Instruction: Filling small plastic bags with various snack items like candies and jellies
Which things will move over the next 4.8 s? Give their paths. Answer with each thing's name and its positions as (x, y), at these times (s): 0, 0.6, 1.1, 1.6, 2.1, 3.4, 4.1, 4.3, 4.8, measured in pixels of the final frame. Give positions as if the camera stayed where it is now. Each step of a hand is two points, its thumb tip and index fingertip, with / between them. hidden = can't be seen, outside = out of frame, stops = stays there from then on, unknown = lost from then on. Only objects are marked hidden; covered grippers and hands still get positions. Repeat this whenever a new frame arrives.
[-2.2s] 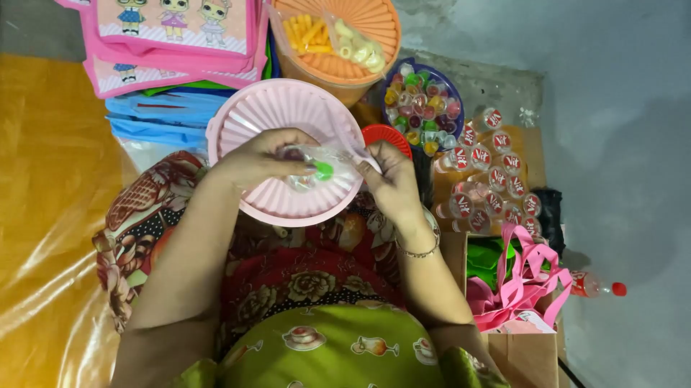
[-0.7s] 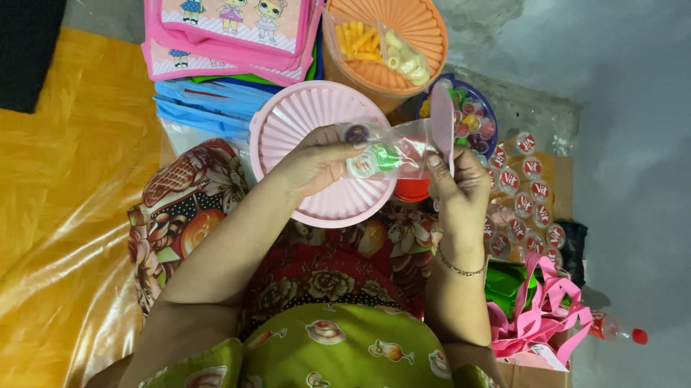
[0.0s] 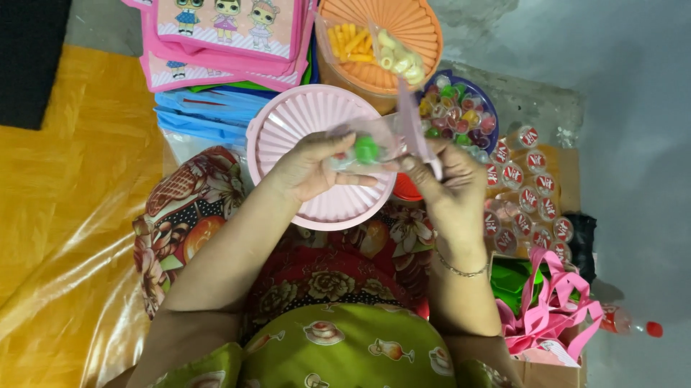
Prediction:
pale pink plastic rice spoon: (416, 137) (480, 164) (467, 144) (468, 137) (479, 128) (472, 126) (479, 138) (463, 151) (430, 166)
small clear plastic bag of jelly cups: (365, 151) (340, 130) (337, 130) (339, 125) (340, 125) (341, 124) (349, 138) (343, 144) (348, 156)
red mini jelly cup: hidden hidden hidden hidden (468, 113) (463, 109) (460, 123) (440, 141) (399, 164)
left hand: (357, 135)/(372, 137) (309, 107)/(334, 110) (300, 102)/(332, 110) (305, 98)/(334, 106) (305, 99)/(334, 107) (314, 106)/(334, 104) (329, 127)/(346, 115) (341, 153)/(344, 126) (350, 164)/(351, 138)
right hand: (400, 160)/(406, 149) (482, 180)/(484, 174) (477, 157)/(471, 157) (471, 151)/(470, 147) (480, 142)/(483, 134) (479, 142)/(482, 135) (494, 157)/(498, 144) (484, 168)/(485, 154) (454, 176)/(448, 163)

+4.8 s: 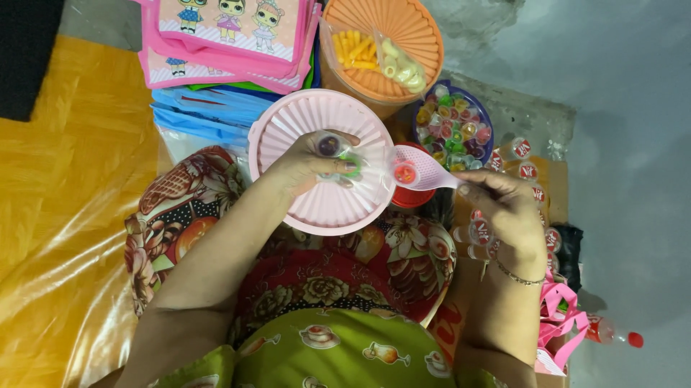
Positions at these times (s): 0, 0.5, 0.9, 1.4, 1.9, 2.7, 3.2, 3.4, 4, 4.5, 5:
pale pink plastic rice spoon: (435, 176) (439, 180) (418, 186) (407, 190) (399, 188) (398, 153) (405, 133) (399, 126) (353, 88) (337, 95) (382, 120)
small clear plastic bag of jelly cups: (354, 163) (353, 162) (354, 168) (369, 178) (349, 158) (365, 152) (353, 132) (348, 129) (320, 123) (335, 137) (378, 177)
red mini jelly cup: (405, 172) (409, 181) (394, 184) (384, 189) (378, 187) (376, 159) (364, 135) (358, 128) (320, 112) (342, 133) (374, 164)
left hand: (357, 171)/(357, 144) (358, 166)/(354, 138) (353, 168)/(331, 126) (372, 194)/(359, 172) (360, 194)/(356, 179) (360, 154)/(358, 137) (350, 134)/(346, 119) (341, 132)/(339, 107) (304, 118)/(312, 97) (317, 135)/(317, 92) (368, 207)/(373, 190)
right hand: (459, 187)/(453, 173) (463, 193)/(459, 178) (443, 196)/(438, 184) (428, 201)/(425, 190) (421, 199)/(418, 187) (419, 160)/(416, 161) (427, 148)/(430, 146) (423, 145)/(426, 144) (361, 113)/(372, 103) (343, 125)/(344, 120) (366, 154)/(374, 144)

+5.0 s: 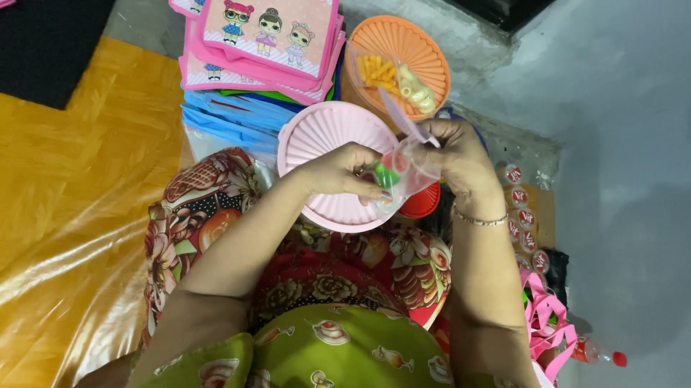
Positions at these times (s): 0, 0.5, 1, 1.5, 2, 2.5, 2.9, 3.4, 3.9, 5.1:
pale pink plastic rice spoon: (407, 124) (413, 148) (410, 149) (400, 165) (426, 172) (418, 167) (422, 168) (435, 178) (467, 174) (415, 197)
small clear plastic bag of jelly cups: (397, 175) (407, 196) (414, 199) (401, 211) (394, 205) (395, 196) (399, 191) (396, 200) (405, 207) (390, 218)
red mini jelly cup: (395, 163) (404, 185) (407, 187) (399, 196) (399, 189) hidden hidden hidden (387, 213) hidden
left hand: (386, 203)/(390, 188) (394, 200)/(390, 198) (398, 208)/(394, 206) (414, 210)/(412, 192) (411, 179)/(415, 175) (406, 192)/(404, 176) (399, 189)/(395, 174) (408, 180)/(401, 185) (411, 185)/(398, 211) (389, 206)/(393, 207)
right hand: (390, 153)/(398, 144) (416, 172)/(422, 173) (418, 175)/(425, 173) (417, 188)/(418, 179) (426, 194)/(434, 170) (411, 182)/(419, 181) (409, 203)/(419, 179) (422, 205)/(422, 197) (433, 194)/(440, 199) (411, 212)/(414, 212)

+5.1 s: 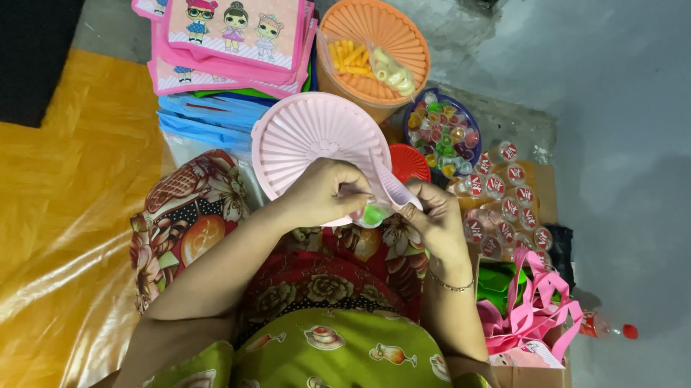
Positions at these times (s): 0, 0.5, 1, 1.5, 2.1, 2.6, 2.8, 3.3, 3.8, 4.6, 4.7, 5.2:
pale pink plastic rice spoon: (396, 189) (381, 189) (395, 175) (382, 167) (374, 166) (390, 136) (416, 128) (363, 166) (398, 144) (404, 150) (390, 140) (395, 157)
small clear plastic bag of jelly cups: (371, 212) (359, 209) (363, 167) (349, 155) (342, 155) (365, 140) (364, 130) (349, 181) (355, 162) (355, 161) (352, 160) (345, 158)
left hand: (369, 200)/(373, 201) (364, 195)/(350, 193) (366, 174)/(358, 171) (365, 161)/(359, 158) (354, 164)/(343, 161) (354, 148)/(346, 147) (356, 139)/(349, 136) (367, 158)/(362, 147) (356, 179)/(336, 176) (355, 182)/(333, 178) (354, 181)/(334, 177) (367, 179)/(368, 148)
right hand: (393, 204)/(397, 204) (377, 197)/(388, 197) (378, 179)/(387, 182) (374, 167)/(379, 170) (370, 166)/(378, 169) (384, 144)/(388, 147) (389, 144)/(390, 143) (372, 169)/(374, 157) (403, 148)/(385, 134) (380, 143)/(384, 147) (380, 141)/(380, 140) (375, 147)/(381, 152)

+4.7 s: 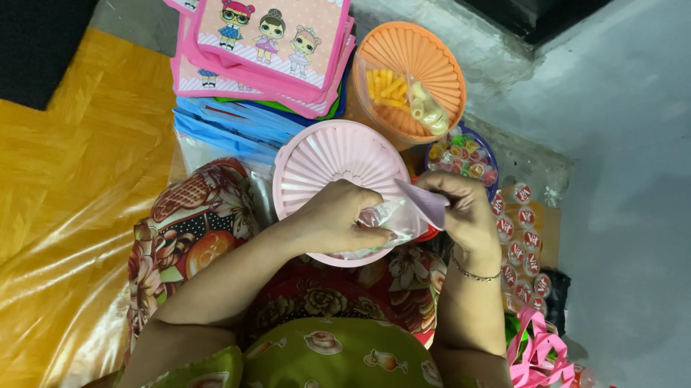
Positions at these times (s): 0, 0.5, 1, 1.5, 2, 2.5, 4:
pale pink plastic rice spoon: (429, 202) (432, 221) (392, 216) (428, 219) (427, 209) (505, 148) (404, 195)
small clear plastic bag of jelly cups: (389, 222) (382, 221) (382, 222) (381, 222) (393, 215) (443, 162) (427, 94)
red mini jelly cup: (370, 218) (371, 220) (373, 222) (375, 224) (380, 218) (433, 163) hidden
left hand: (383, 235)/(362, 226) (400, 241)/(402, 201) (396, 218)/(388, 208) (389, 196)/(391, 198) (388, 212)/(392, 213) (381, 182)/(386, 157) (288, 98)/(301, 94)
right hand: (419, 202)/(417, 197) (412, 207)/(418, 213) (391, 216)/(409, 217) (423, 222)/(431, 224) (409, 220)/(413, 203) (472, 158)/(480, 168) (406, 215)/(411, 216)

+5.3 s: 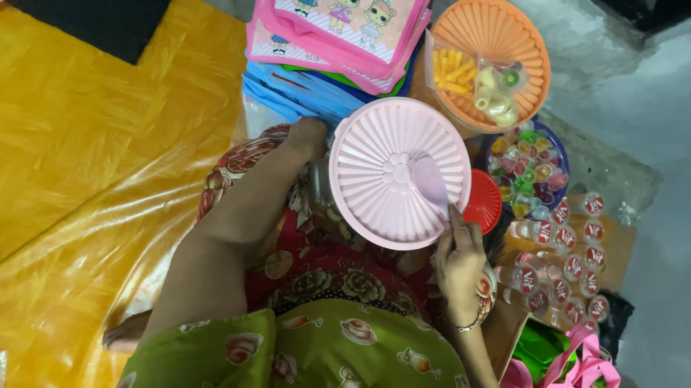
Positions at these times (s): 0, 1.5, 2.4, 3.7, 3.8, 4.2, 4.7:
empty clear plastic bag: hidden (341, 77) (487, 192) (449, 233) (447, 234) (435, 255) (437, 249)
left hand: (327, 145)/(320, 138) (296, 60)/(308, 76) (455, 208)/(471, 189) (438, 264)/(426, 264) (431, 261)/(421, 262) (435, 299)/(454, 238) (429, 265)/(439, 233)
right hand: (451, 223)/(452, 206) (450, 226)/(458, 206) (472, 229)/(471, 228) (444, 258)/(455, 245) (454, 256)/(450, 246) (442, 261)/(435, 254) (456, 258)/(470, 261)

